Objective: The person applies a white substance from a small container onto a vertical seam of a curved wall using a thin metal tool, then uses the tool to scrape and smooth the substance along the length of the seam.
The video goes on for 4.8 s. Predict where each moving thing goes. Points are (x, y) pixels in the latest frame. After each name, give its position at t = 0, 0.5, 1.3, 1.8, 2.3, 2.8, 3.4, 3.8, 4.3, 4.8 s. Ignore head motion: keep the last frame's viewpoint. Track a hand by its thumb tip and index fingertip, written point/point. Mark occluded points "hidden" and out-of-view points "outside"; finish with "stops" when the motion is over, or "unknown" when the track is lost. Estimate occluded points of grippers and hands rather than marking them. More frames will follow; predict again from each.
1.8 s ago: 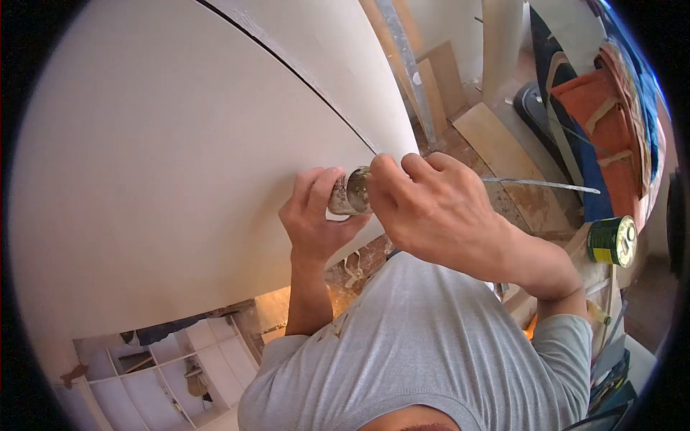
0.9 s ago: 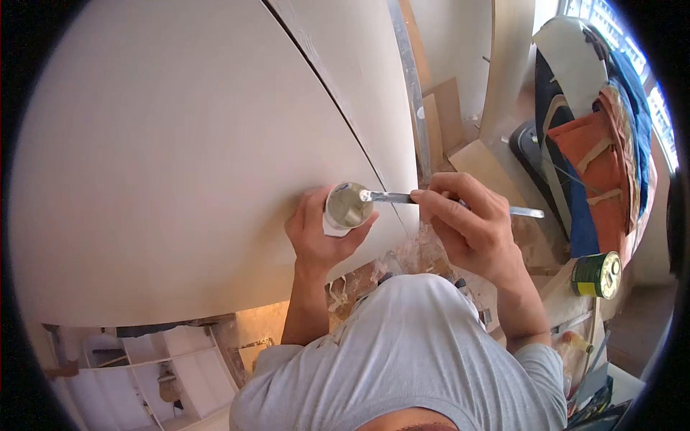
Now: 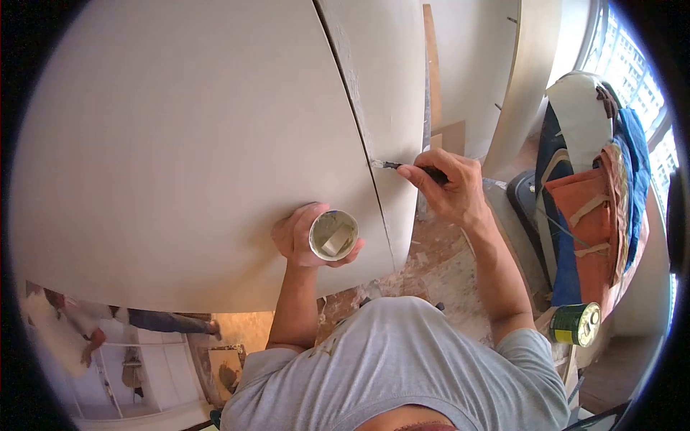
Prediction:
thin metal blade: (429, 172) (430, 172) (430, 162) (432, 163) (434, 166) (431, 165) (430, 160) (436, 156) (437, 145) (439, 146)
right hand: (401, 167)/(417, 166) (401, 168)/(418, 167) (401, 157)/(416, 155) (406, 157)/(420, 158) (407, 163)/(422, 160) (404, 164)/(423, 162) (410, 161)/(424, 156) (414, 163)/(422, 149) (414, 150)/(424, 143) (424, 149)/(436, 135)

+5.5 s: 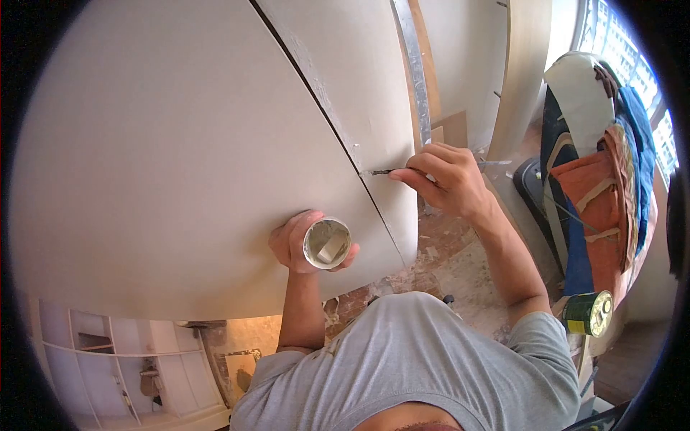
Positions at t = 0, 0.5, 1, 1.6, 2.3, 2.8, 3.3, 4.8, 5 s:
small paper cup of white filler: (327, 244) (326, 243) (325, 243) (325, 243) (325, 242) (324, 242) (327, 237) (295, 238) (302, 244)
thin metal blade: (423, 169) (424, 169) (422, 171) (425, 172) (428, 168) (424, 137) (456, 184) (491, 248) (480, 250)
left hand: (352, 241)/(316, 211) (352, 242)/(316, 213) (348, 239)/(318, 213) (350, 242)/(319, 214) (350, 238)/(322, 213) (348, 240)/(319, 214) (354, 237)/(317, 214) (321, 238)/(304, 218) (331, 248)/(308, 222)
right hand: (395, 173)/(417, 171) (397, 172)/(418, 171) (395, 176)/(415, 173) (398, 178)/(419, 174) (399, 176)/(418, 169) (397, 144)/(418, 137) (448, 177)/(453, 180) (475, 243)/(482, 245) (466, 248)/(467, 242)

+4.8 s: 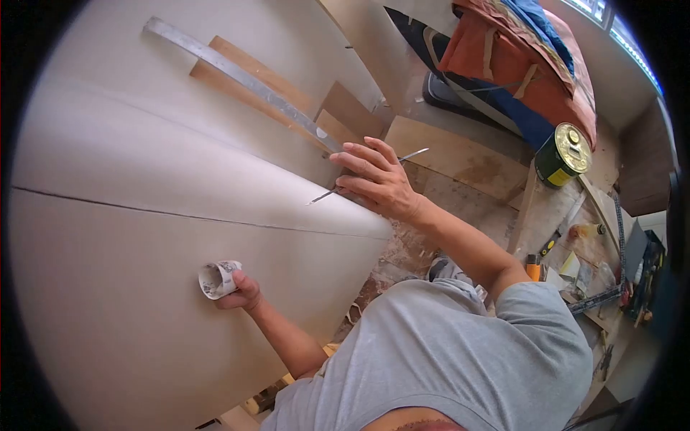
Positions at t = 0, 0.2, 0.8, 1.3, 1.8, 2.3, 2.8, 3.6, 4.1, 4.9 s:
small paper cup of white filler: (219, 279) (224, 280) (239, 278) (259, 278) (257, 279) (266, 276) (263, 280) (255, 283) (283, 286) (336, 245)
thin metal blade: (361, 178) (361, 187) (425, 216) (417, 239) (407, 254) (409, 260) (406, 205) (297, 150) (296, 146) (335, 195)
left hand: (232, 267)/(219, 261) (241, 270)/(221, 262) (255, 268)/(223, 263) (270, 270)/(241, 262) (274, 273)/(243, 268) (278, 274)/(250, 265) (277, 272)/(249, 264) (263, 287)/(241, 278) (304, 294)/(268, 293) (337, 238)/(325, 247)
right hand: (344, 185)/(347, 183) (351, 194)/(342, 190) (421, 218)/(426, 217) (407, 236)/(417, 237) (392, 256)/(401, 252) (394, 264)/(403, 259) (395, 205)/(397, 203) (293, 153)/(293, 152) (296, 153)/(293, 151) (335, 194)/(333, 195)

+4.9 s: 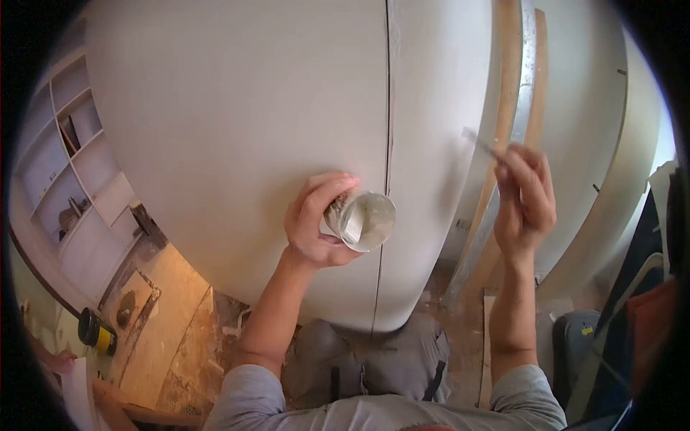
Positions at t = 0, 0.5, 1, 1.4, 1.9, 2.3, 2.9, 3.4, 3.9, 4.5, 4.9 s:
small paper cup of white filler: (361, 220) (351, 245) (351, 250) (337, 248) (351, 254) (350, 257) (345, 266) (324, 238) (324, 224) (356, 223) (357, 225)
thin metal blade: (498, 157) (445, 239) (446, 253) (438, 263) (431, 260) (480, 244) (450, 264) (451, 234) (451, 185) (440, 187) (447, 204)
left hand: (376, 224)/(349, 179) (356, 255)/(341, 217) (356, 255)/(340, 223) (352, 255)/(322, 224) (358, 261)/(335, 227) (357, 267)/(345, 229) (357, 281)/(339, 233) (344, 258)/(325, 219) (337, 239)/(328, 210) (377, 238)/(349, 200) (378, 239)/(352, 201)
right hand: (495, 162)/(500, 146) (436, 257)/(422, 233) (411, 269)/(412, 250) (429, 272)/(416, 253) (429, 274)/(417, 254) (410, 268)/(409, 254) (437, 279)/(433, 263) (446, 239)/(448, 225) (449, 183)/(440, 154) (437, 195)/(433, 166) (451, 202)/(433, 179)

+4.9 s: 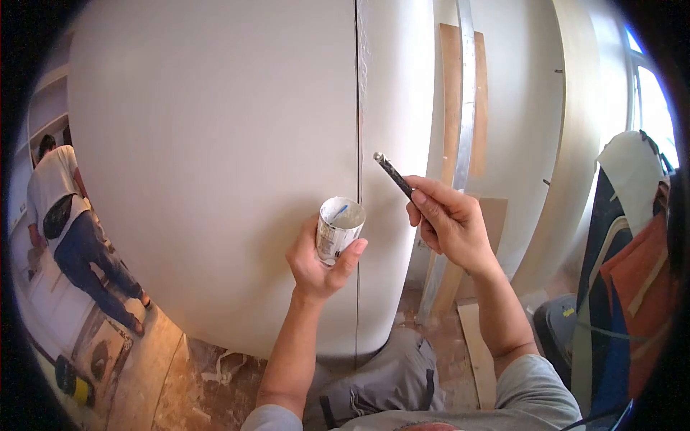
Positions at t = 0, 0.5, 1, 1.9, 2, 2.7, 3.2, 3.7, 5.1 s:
thin metal blade: (414, 196) (420, 171) (422, 134) (419, 142) (420, 149) (418, 158) (416, 166) (409, 182) (408, 150)
right hand: (417, 193)/(400, 179) (415, 170)/(408, 149) (415, 132)/(401, 114) (413, 141)/(399, 126) (415, 147)/(402, 133) (414, 154)/(402, 140) (412, 163)/(400, 148) (401, 181)/(399, 160) (406, 149)/(392, 133)

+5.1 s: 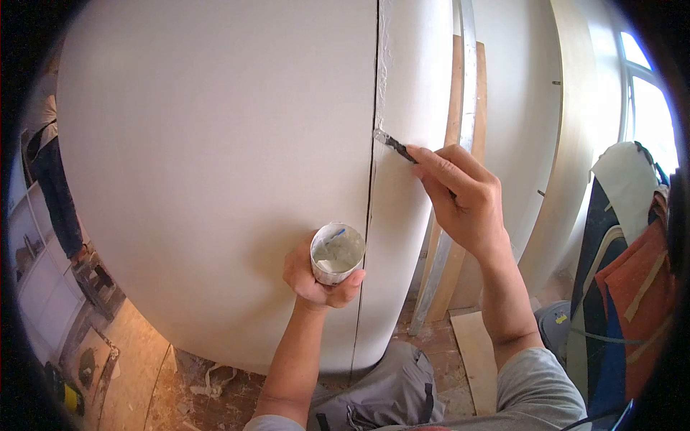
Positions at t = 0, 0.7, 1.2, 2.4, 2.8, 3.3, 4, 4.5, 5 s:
thin metal blade: (427, 167) (426, 199) (427, 192) (424, 196) (422, 203) (421, 204) (421, 209) (422, 208) (429, 178)
right hand: (424, 165)/(412, 147) (424, 194)/(417, 174) (425, 188)/(415, 169) (422, 192)/(410, 174) (423, 198)/(411, 180) (420, 204)/(408, 184) (421, 208)/(407, 189) (424, 206)/(412, 188) (434, 175)/(414, 162)

